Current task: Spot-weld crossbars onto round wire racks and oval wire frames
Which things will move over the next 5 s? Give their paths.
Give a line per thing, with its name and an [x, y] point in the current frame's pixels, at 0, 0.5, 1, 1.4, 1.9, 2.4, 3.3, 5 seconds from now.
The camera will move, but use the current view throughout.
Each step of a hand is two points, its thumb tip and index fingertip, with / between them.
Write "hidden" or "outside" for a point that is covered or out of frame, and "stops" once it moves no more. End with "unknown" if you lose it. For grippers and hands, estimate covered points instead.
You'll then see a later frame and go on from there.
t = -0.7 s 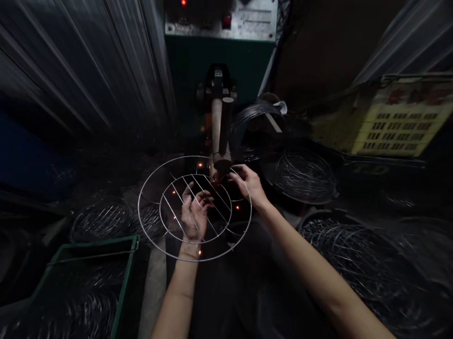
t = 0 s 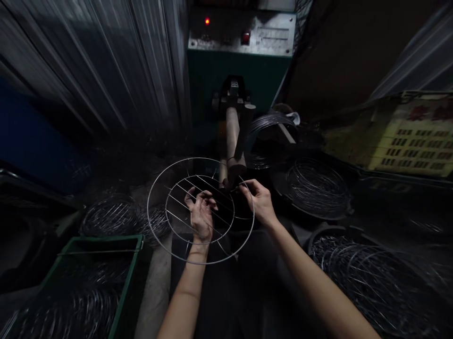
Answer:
round wire rack with crossbars: [200, 210] [203, 205] [200, 203] [201, 206] [202, 209] [202, 216] [202, 205] [212, 240]
left hand: [202, 198]/[195, 188] [201, 195]/[195, 184] [205, 195]/[200, 191] [205, 202]/[200, 202] [205, 205]/[201, 206] [225, 218]/[213, 212] [218, 200]/[208, 200] [235, 252]/[226, 253]
right hand: [242, 186]/[241, 188] [241, 183]/[240, 184] [253, 197]/[251, 192] [254, 210]/[251, 209] [248, 249]/[248, 238] [253, 198]/[252, 197] [239, 181]/[239, 183] [314, 133]/[308, 130]

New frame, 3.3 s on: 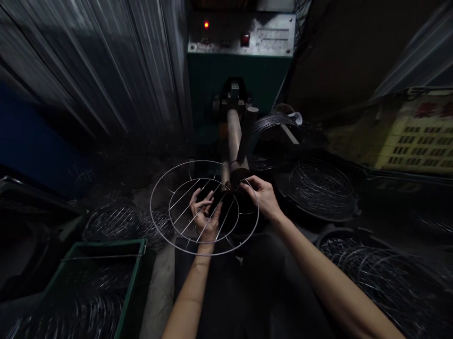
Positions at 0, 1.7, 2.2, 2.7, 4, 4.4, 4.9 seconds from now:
round wire rack with crossbars: [205, 208] [216, 243] [225, 251] [236, 260] stops
single wire ring: hidden hidden hidden [285, 148] [302, 186] [322, 195] [267, 265]
left hand: [221, 204]/[211, 204] [239, 257]/[230, 258] unknown
right hand: [242, 184]/[242, 186] [319, 133]/[312, 130] [286, 118]/[281, 119] [313, 155]/[306, 153] [339, 172]/[333, 172] [353, 172]/[343, 156] [322, 262]/[305, 255]

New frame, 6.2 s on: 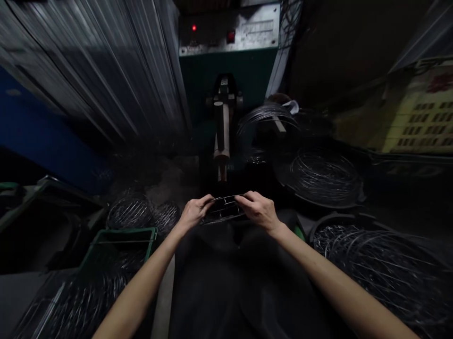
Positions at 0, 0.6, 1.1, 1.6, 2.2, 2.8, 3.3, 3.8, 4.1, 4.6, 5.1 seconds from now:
round wire rack with crossbars: [224, 210] [223, 197] [225, 196] [226, 195] [226, 195] [227, 195] [223, 199] [225, 194] stops
single wire ring: [224, 200] [220, 183] [221, 182] [221, 182] [221, 181] [226, 183] [220, 189] [222, 185] stops
left hand: [214, 202]/[214, 205] [211, 184]/[212, 189] [212, 183]/[213, 188] [212, 182]/[214, 186] [213, 180]/[213, 185] [208, 183]/[210, 185] [214, 189]/[218, 188] [217, 188]/[219, 184] [217, 185]/[219, 181] [219, 185]/[218, 180] [217, 187]/[216, 178]
right hand: [240, 200]/[236, 197] [236, 181]/[234, 182] [236, 180]/[235, 181] [236, 180]/[235, 181] [235, 179]/[234, 179] [247, 183]/[244, 184] [229, 191]/[226, 188] [229, 183]/[227, 180] [229, 179]/[227, 176] [241, 178]/[242, 175] [231, 183]/[232, 185]

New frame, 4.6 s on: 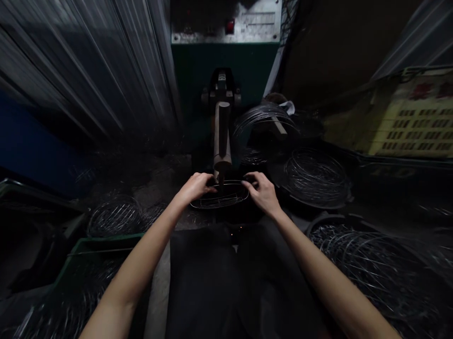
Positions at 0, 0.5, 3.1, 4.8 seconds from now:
round wire rack with crossbars: [220, 196] [220, 195] [240, 227] [221, 200]
single wire ring: [221, 188] [220, 189] [240, 219] hidden
left hand: [216, 190]/[214, 184] [215, 192]/[213, 182] [228, 221]/[229, 213] [230, 193]/[233, 191]
right hand: [240, 182]/[240, 179] [229, 188]/[230, 190] [252, 226]/[251, 221] [230, 195]/[230, 189]

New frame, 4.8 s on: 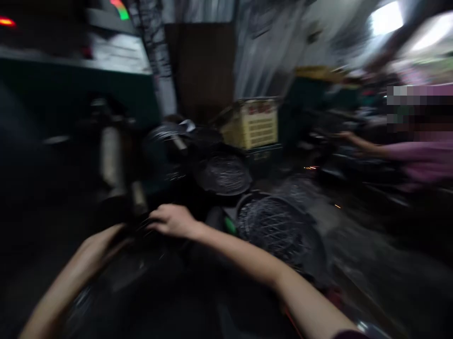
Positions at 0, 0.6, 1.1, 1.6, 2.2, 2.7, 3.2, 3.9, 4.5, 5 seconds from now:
round wire rack with crossbars: [138, 240] [137, 237] [136, 234] [132, 240] [141, 237] [136, 237] [136, 243] [133, 242] [132, 241] [143, 231]
single wire ring: hidden [135, 230] [135, 225] [131, 229] [139, 226] [135, 228] [134, 232] [133, 231] [129, 230] [142, 221]
left hand: [147, 227]/[153, 222] [130, 236]/[131, 228] [129, 230]/[132, 223] [129, 230]/[130, 225] [120, 238]/[117, 223] [132, 237]/[132, 230] [131, 237]/[131, 229] [130, 238]/[131, 232] [130, 233]/[129, 227] [125, 234]/[125, 228]
right hand: [148, 229]/[150, 221] [147, 223]/[152, 222] [145, 218]/[149, 217] [143, 218]/[146, 217] [159, 218]/[160, 219] [145, 228]/[151, 226] [145, 224]/[147, 225] [145, 223]/[147, 224] [141, 220]/[142, 220] [172, 208]/[170, 211]

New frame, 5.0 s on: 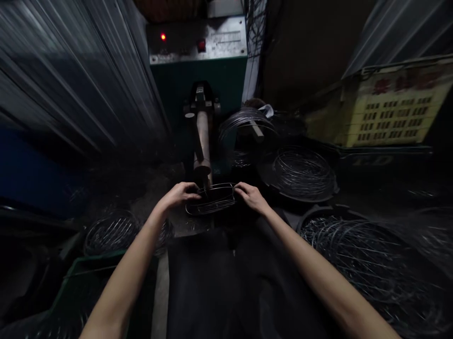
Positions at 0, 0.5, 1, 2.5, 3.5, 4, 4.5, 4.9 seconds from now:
right hand: [237, 189]/[233, 191] [222, 196]/[221, 197] [224, 192]/[230, 194] [215, 191]/[219, 193] [228, 183]/[228, 183] [226, 193]/[224, 195] [224, 196]/[225, 196] [224, 193]/[223, 193]

